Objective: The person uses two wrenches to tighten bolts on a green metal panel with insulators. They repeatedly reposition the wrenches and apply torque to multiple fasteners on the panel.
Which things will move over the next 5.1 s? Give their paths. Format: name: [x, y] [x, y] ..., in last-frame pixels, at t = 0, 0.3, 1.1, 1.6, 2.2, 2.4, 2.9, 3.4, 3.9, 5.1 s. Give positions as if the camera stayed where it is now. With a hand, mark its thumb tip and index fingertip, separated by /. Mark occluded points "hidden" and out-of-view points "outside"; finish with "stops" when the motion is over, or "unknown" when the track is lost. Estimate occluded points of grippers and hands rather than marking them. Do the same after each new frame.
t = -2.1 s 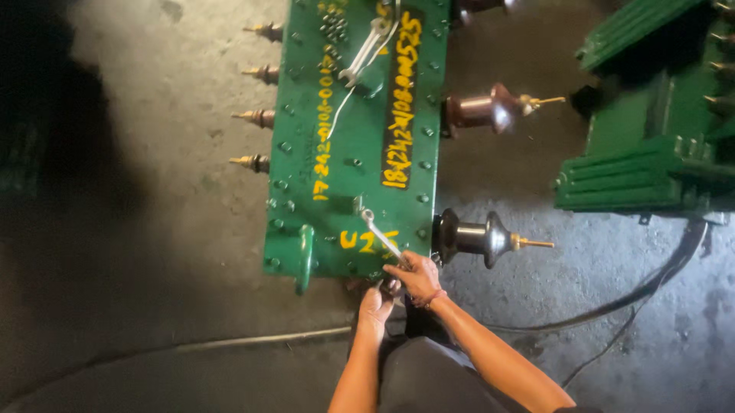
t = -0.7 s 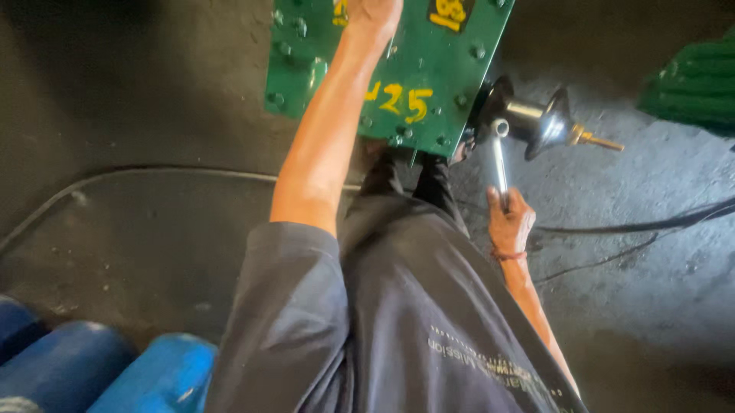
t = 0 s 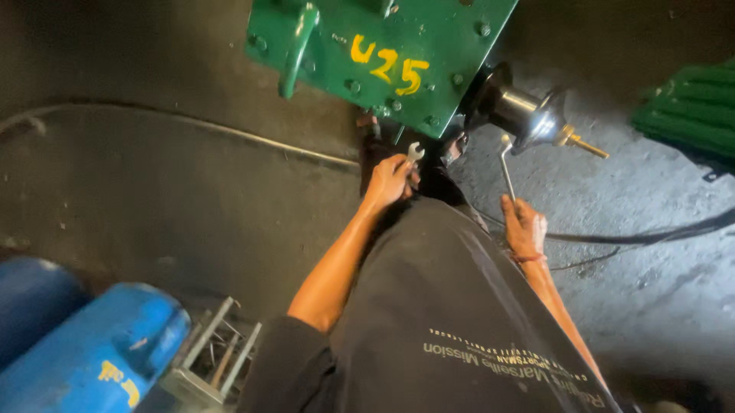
long ring wrench: [510, 186] [525, 193] [447, 160] [473, 176] [475, 150] [433, 181] [428, 176] [437, 159] [454, 143] [456, 151]
open-ended wrench: [410, 161] [441, 159] [438, 147] [442, 163] [428, 159] [418, 156] [409, 146] [411, 148] [409, 146] [447, 147]
left hand: [412, 157]/[418, 162] [434, 134]/[442, 127] [430, 120]/[439, 125] [423, 113]/[426, 119] [405, 107]/[410, 121] [391, 100]/[401, 108] [382, 92]/[391, 102] [379, 91]/[392, 108] [400, 112]/[390, 98] [443, 95]/[441, 107]
right hand: [504, 198]/[512, 216] [523, 205]/[536, 219] [454, 171]/[450, 190] [473, 194]/[493, 210] [491, 173]/[513, 181] [446, 204]/[457, 217] [442, 189]/[457, 204] [454, 178]/[470, 187] [465, 173]/[484, 176] [471, 161]/[483, 168]

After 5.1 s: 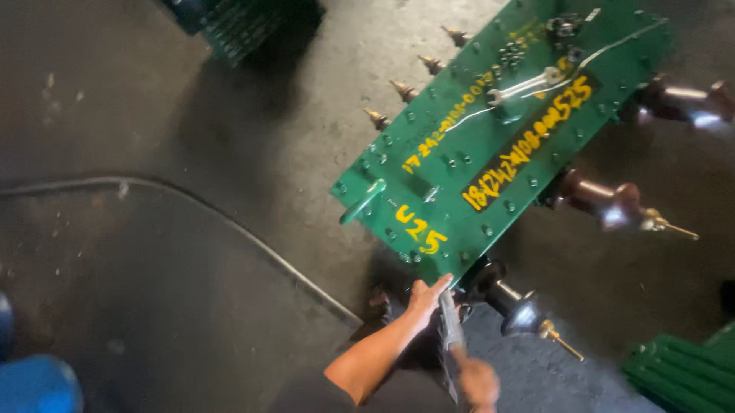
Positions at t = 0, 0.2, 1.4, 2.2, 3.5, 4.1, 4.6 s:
long ring wrench: [452, 330] [485, 318] [475, 327] [476, 250] [472, 256] [474, 256] [464, 256]
open-ended wrench: [445, 321] [451, 323] [408, 327] hidden hidden hidden hidden
left hand: [450, 277]/[447, 286] [451, 276]/[450, 288] [446, 292]/[443, 295] [439, 289]/[444, 286] [439, 292]/[446, 297] [443, 291]/[449, 296] [435, 288]/[449, 290]
right hand: [465, 344]/[475, 358] [484, 333]/[491, 334] [474, 333]/[487, 360] [475, 238]/[474, 248] [467, 253]/[467, 273] [467, 254]/[465, 273] [461, 253]/[462, 273]

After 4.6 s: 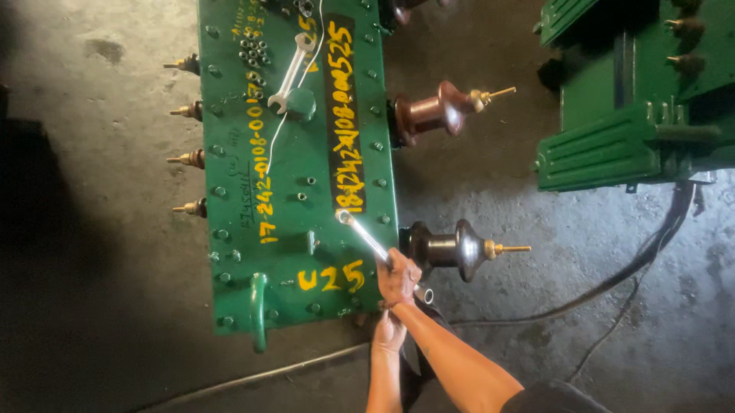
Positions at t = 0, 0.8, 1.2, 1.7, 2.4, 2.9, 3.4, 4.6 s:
long ring wrench: [378, 249] [377, 245] [380, 245] [382, 242] [382, 239] [385, 229] [384, 230] [381, 247]
open-ended wrench: hidden hidden [413, 329] [417, 326] [416, 323] [422, 315] [417, 318] [418, 333]
left hand: [382, 291]/[393, 277] [382, 290]/[394, 276] [386, 277]/[402, 276] [387, 276]/[397, 273] [386, 277]/[396, 274] [388, 274]/[403, 271] [386, 270]/[399, 275] [389, 287]/[400, 289]
right hand: [373, 250]/[389, 263] [374, 252]/[388, 262] [376, 249]/[390, 261] [376, 246]/[390, 260] [377, 241]/[390, 256] [377, 234]/[391, 251] [374, 234]/[392, 252] [374, 250]/[389, 264]

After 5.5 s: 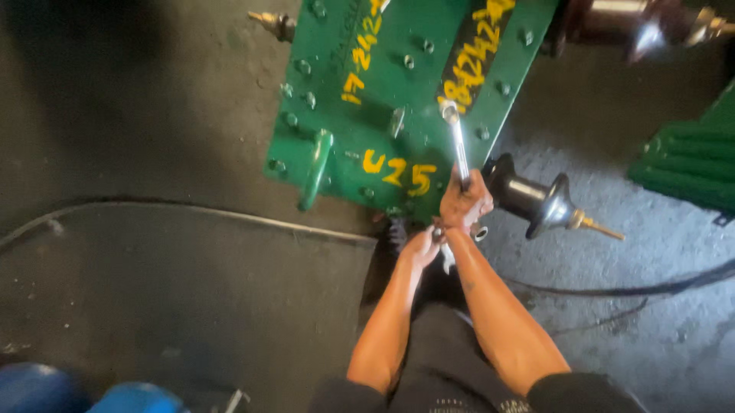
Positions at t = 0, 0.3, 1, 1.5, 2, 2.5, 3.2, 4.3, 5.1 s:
long ring wrench: [462, 159] [461, 157] [456, 155] [455, 156] [457, 157] [465, 157] [466, 159] [506, 160] [677, 161]
open-ended wrench: [446, 252] [446, 251] [443, 245] [442, 244] [446, 249] [451, 251] hidden [419, 250] [342, 133]
left hand: [436, 204]/[444, 208] [434, 203]/[443, 207] [436, 196]/[447, 195] [435, 200]/[444, 194] [438, 189]/[450, 189] [441, 203]/[450, 207] [436, 204]/[440, 208] [435, 235]/[431, 237] [400, 69]/[386, 57]
right hand: [454, 159]/[460, 182] [454, 163]/[460, 183] [449, 158]/[456, 181] [447, 159]/[456, 180] [451, 158]/[458, 176] [457, 160]/[463, 182] [455, 160]/[462, 180] [501, 178]/[499, 181] [660, 173]/[658, 201]

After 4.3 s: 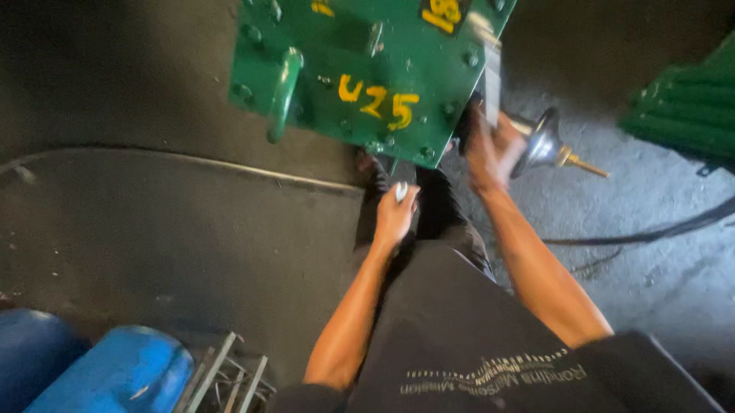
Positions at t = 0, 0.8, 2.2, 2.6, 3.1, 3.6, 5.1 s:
long ring wrench: [491, 92] [670, 91] [486, 148] [479, 143] [480, 141] [531, 130] [494, 61]
open-ended wrench: [401, 193] [312, 60] [456, 151] [450, 150] [455, 151] [452, 163] [452, 179]
left hand: [417, 177]/[413, 179] outside [447, 141]/[441, 116] [415, 161]/[433, 121] [427, 159]/[432, 122] [434, 158]/[433, 127] [429, 174]/[445, 151]
right hand: [485, 113]/[484, 117] [651, 104]/[645, 136] [467, 174]/[470, 177] [458, 165]/[462, 172] [457, 167]/[463, 175] [538, 138]/[553, 150] [501, 68]/[551, 19]

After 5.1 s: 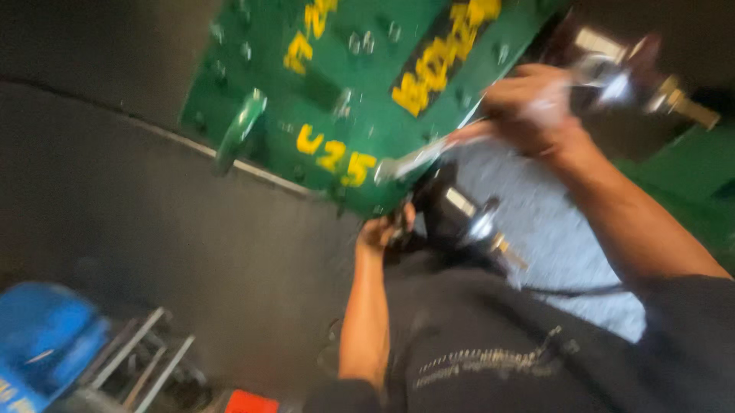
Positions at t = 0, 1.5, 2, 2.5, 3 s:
long ring wrench: [454, 142] [531, 323] [525, 315] [518, 317] [549, 301]
right hand: [459, 150]/[508, 123] [537, 319]/[523, 332] [533, 311]/[517, 323] [523, 313]/[510, 326] [552, 310]/[540, 312]

